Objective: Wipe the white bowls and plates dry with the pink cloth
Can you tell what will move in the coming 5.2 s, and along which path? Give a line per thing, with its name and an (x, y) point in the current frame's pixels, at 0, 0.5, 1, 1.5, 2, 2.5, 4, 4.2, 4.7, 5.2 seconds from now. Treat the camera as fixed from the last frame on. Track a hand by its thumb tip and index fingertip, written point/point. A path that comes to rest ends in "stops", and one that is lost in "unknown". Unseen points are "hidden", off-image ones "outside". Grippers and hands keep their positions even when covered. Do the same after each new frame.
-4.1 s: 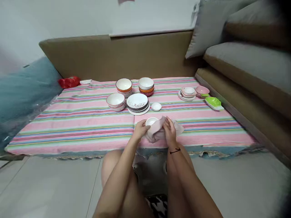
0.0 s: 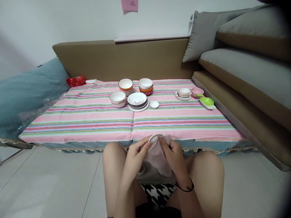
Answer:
small white dish: (156, 141) (161, 139) (161, 141) (160, 140) (160, 140) (161, 140) (163, 140) (160, 138) (160, 140) (163, 141)
left hand: (152, 142)/(155, 136) (156, 143)/(156, 136) (157, 146)/(157, 139) (156, 147)/(154, 142) (156, 144)/(155, 143) (159, 148)/(156, 141) (161, 148)/(158, 142) (156, 143)/(155, 140) (155, 145)/(154, 136) (159, 148)/(158, 138)
right hand: (161, 139)/(166, 150) (155, 142)/(159, 140) (165, 137)/(165, 146) (156, 143)/(159, 143) (155, 144)/(160, 144) (163, 137)/(165, 146) (160, 140)/(163, 141) (157, 142)/(160, 141) (162, 140)/(163, 142) (162, 139)/(163, 143)

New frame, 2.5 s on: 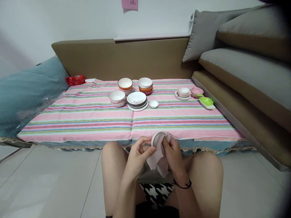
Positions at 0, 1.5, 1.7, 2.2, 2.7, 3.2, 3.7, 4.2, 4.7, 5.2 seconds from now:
pink cloth: (159, 156) (160, 157) (159, 151) (156, 150) (160, 155) (158, 154) (156, 153) (157, 156) (158, 154) (160, 149)
left hand: (157, 147)/(154, 141) (160, 148)/(157, 141) (155, 142)/(154, 139) (153, 144)/(152, 135) (158, 147)/(157, 138) (158, 146)/(155, 138) (152, 141)/(152, 136) (157, 145)/(155, 137) (158, 148)/(157, 137) (153, 142)/(153, 136)
right hand: (162, 136)/(164, 145) (158, 139)/(162, 141) (156, 142)/(159, 140) (161, 139)/(162, 142) (161, 138)/(162, 142) (158, 140)/(160, 140) (161, 137)/(162, 144) (155, 141)/(159, 139) (163, 137)/(164, 144) (156, 142)/(159, 140)

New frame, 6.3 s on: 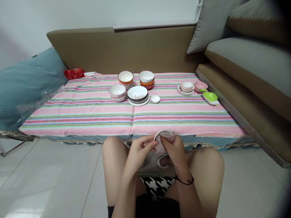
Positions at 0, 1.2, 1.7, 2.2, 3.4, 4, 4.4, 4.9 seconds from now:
pink cloth: (161, 147) (161, 152) stops
left hand: (160, 141)/(161, 136) (159, 141)/(156, 136) (160, 143)/(157, 138) (154, 138)/(154, 133) (160, 142)/(159, 138) (157, 139)/(156, 135) (161, 143)/(160, 138) (159, 141)/(158, 137)
right hand: (159, 136)/(162, 137) (157, 138)/(160, 136) (161, 134)/(162, 136) (159, 141)/(159, 139) (158, 141)/(160, 137) (165, 135)/(164, 139) (165, 133)/(165, 138) (157, 140)/(160, 136)

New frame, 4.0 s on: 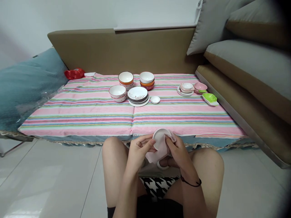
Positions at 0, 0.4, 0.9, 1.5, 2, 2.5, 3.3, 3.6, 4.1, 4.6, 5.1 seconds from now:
right hand: (165, 136)/(164, 139) (165, 134)/(165, 139) (157, 140)/(160, 136) (165, 136)/(162, 138) (160, 137)/(162, 135) (158, 138)/(160, 135) (159, 139)/(158, 135) (159, 135)/(160, 137) (158, 136)/(160, 137) (157, 141)/(160, 136) (162, 138)/(161, 137)

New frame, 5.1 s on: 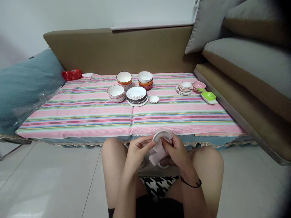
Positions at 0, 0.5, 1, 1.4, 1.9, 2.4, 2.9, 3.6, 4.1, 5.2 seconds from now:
small white dish: (162, 137) (164, 138) (158, 137) (159, 138) (156, 138) (155, 139) (156, 139) (155, 144) (152, 93) (154, 99)
pink cloth: (158, 152) (158, 154) (157, 148) (158, 151) (155, 151) (154, 153) (156, 153) (160, 156) (155, 110) (153, 113)
left hand: (157, 141)/(157, 137) (159, 143)/(158, 137) (152, 136)/(152, 133) (154, 137)/(155, 137) (152, 135)/(152, 136) (151, 137)/(156, 138) (153, 138)/(158, 133) (154, 140)/(160, 136) (152, 89)/(152, 88) (150, 96)/(153, 97)
right hand: (161, 138)/(160, 137) (164, 134)/(162, 139) (161, 134)/(164, 136) (164, 133)/(161, 134) (159, 135)/(159, 138) (159, 137)/(156, 138) (158, 136)/(157, 139) (158, 133)/(165, 134) (160, 90)/(158, 85) (156, 97)/(156, 100)

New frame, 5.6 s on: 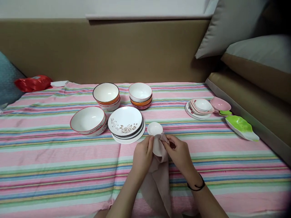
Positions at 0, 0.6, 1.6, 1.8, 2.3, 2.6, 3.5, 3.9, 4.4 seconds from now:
small white dish: (159, 143) (158, 139) (156, 137) (158, 138) (157, 139) (158, 135) stops
left hand: (153, 137)/(158, 141) (152, 142)/(155, 136) (150, 135)/(153, 134) (153, 138)/(156, 134) (152, 138)/(154, 135) (157, 139)/(154, 132) (154, 136)/(156, 132) (157, 139)/(158, 133) (155, 136)/(156, 129)
right hand: (163, 140)/(162, 140) (163, 137)/(163, 140) (160, 136)/(160, 136) (163, 135)/(166, 146) (161, 136)/(163, 144) (164, 133)/(163, 138) (167, 134)/(165, 137) (169, 132)/(169, 141) (167, 134)/(168, 141)

